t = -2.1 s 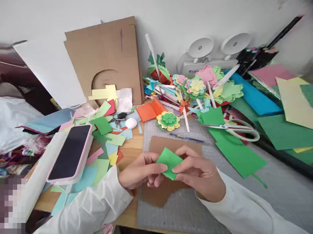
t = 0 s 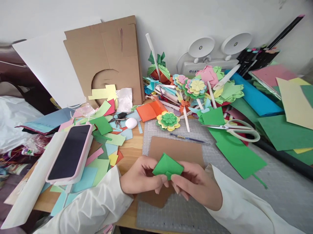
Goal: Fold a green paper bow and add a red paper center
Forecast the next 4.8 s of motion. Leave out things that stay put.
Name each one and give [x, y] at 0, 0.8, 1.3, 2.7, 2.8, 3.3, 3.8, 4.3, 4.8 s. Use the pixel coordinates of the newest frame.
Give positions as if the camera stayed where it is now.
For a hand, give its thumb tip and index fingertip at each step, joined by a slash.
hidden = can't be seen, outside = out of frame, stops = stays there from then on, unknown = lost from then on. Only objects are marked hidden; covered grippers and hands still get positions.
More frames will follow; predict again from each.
folded green paper: [168, 166] [169, 166] [171, 168] [175, 171] [174, 172] [170, 172] [166, 175] [168, 169] [169, 164]
left hand: [171, 178]/[167, 189] [169, 174]/[164, 185] [169, 171]/[164, 187] [175, 187]/[168, 194] [174, 185]/[165, 192] [172, 184]/[163, 194] [171, 193]/[164, 197] [171, 182]/[160, 192] [172, 174]/[159, 186]
right hand: [171, 174]/[170, 184] [172, 175]/[177, 191] [171, 178]/[170, 188] [172, 177]/[174, 190] [172, 175]/[175, 191] [171, 186]/[180, 200] [167, 187]/[170, 193] [168, 180]/[167, 187] [175, 167]/[185, 177]

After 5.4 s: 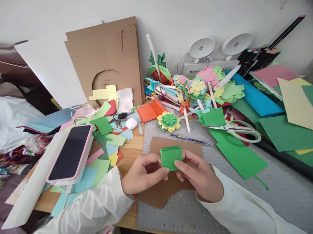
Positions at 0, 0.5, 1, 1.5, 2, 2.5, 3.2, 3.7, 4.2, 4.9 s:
folded green paper: [171, 157] [171, 160] [169, 165] [168, 167] [177, 179] [172, 173] [172, 177] [171, 176] [166, 165] [166, 159]
left hand: [170, 171]/[169, 174] [171, 173]/[169, 184] [170, 171]/[170, 186] [173, 174]/[164, 157] [172, 169]/[166, 164] [169, 170]/[165, 167] [173, 170]/[162, 181] [170, 167]/[168, 174] [166, 157]/[162, 165] [165, 151]/[163, 158]
right hand: [176, 161]/[180, 168] [174, 161]/[172, 157] [172, 175]/[162, 154] [174, 170]/[162, 165] [172, 164]/[170, 171] [171, 163]/[170, 164] [174, 166]/[168, 163] [179, 165]/[172, 172] [166, 156]/[169, 160] [167, 150]/[172, 154]

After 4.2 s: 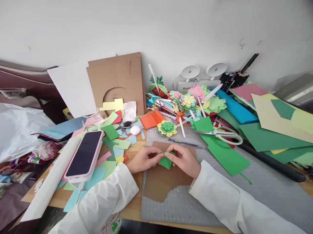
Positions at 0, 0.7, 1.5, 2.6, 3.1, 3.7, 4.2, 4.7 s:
folded green paper: [166, 161] [166, 157] [165, 158] [164, 157] [165, 158] [167, 158] [163, 148] [168, 150]
left hand: [165, 154]/[162, 163] [165, 150]/[163, 157] [165, 151]/[163, 157] [164, 152]/[163, 156] [166, 153]/[164, 158] [166, 154]/[164, 160] [160, 142]/[158, 150] [166, 160]/[166, 138]
right hand: [165, 153]/[168, 157] [166, 149]/[170, 153] [165, 148]/[170, 154] [165, 149]/[169, 155] [166, 150]/[169, 156] [166, 148]/[170, 154] [170, 152]/[166, 139] [171, 142]/[168, 141]

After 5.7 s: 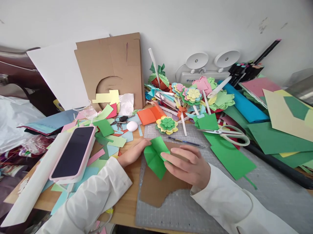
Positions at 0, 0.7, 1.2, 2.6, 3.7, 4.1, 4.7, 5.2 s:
folded green paper: [157, 157] [162, 159] [158, 155] [163, 157] [166, 151] [164, 156] [163, 158] [166, 156]
right hand: [168, 160]/[165, 166] [173, 168]/[169, 161] [169, 164]/[165, 165] [174, 163]/[168, 165] [166, 161]/[168, 165] [171, 163]/[167, 165] [162, 164]/[165, 166] [162, 163]/[165, 165]

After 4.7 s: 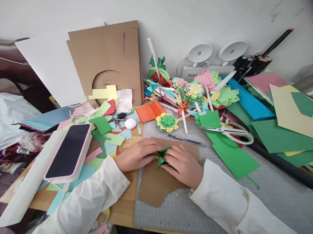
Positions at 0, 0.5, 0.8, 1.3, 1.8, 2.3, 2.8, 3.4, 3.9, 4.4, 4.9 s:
folded green paper: [162, 157] [165, 155] [165, 155] [163, 158] [161, 161] [159, 162] [161, 164] [168, 155] [169, 154] [167, 159] [166, 162]
left hand: [157, 155]/[164, 153] [163, 173]/[160, 156] [156, 164]/[156, 154] [159, 168]/[161, 154] [162, 170]/[163, 155] [162, 155]/[162, 156] [154, 141]/[157, 161] [160, 160]/[159, 162] [156, 152]/[160, 147] [160, 160]/[167, 153] [161, 162]/[168, 160]
right hand: [161, 163]/[165, 165] [161, 162]/[165, 164] [173, 166]/[169, 158] [175, 161]/[166, 165] [169, 162]/[160, 163] [171, 165]/[169, 154] [173, 168]/[164, 165] [179, 149]/[178, 152] [182, 153]/[179, 150] [177, 159]/[170, 155] [176, 160]/[167, 160]

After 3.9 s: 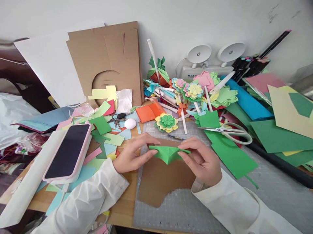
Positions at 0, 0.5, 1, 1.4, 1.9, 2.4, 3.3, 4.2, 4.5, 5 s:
folded green paper: [168, 154] [167, 159] [166, 162] [166, 168] [167, 167] [167, 170] [169, 161] [164, 156] stops
left hand: [156, 153]/[160, 147] [159, 160]/[166, 153] [161, 162]/[167, 160] [163, 167]/[168, 164] [165, 165]/[168, 165] [165, 165]/[171, 162] [168, 169]/[169, 156] [166, 157]/[164, 158] [168, 158]/[169, 164] [166, 162]/[163, 167]
right hand: [181, 153]/[179, 149] [177, 159]/[170, 155] [176, 160]/[167, 160] [174, 164]/[168, 164] [173, 162]/[168, 164] [173, 166]/[171, 165] [170, 159]/[175, 161] [170, 156]/[173, 160] [170, 157]/[176, 164] [170, 161]/[168, 161]

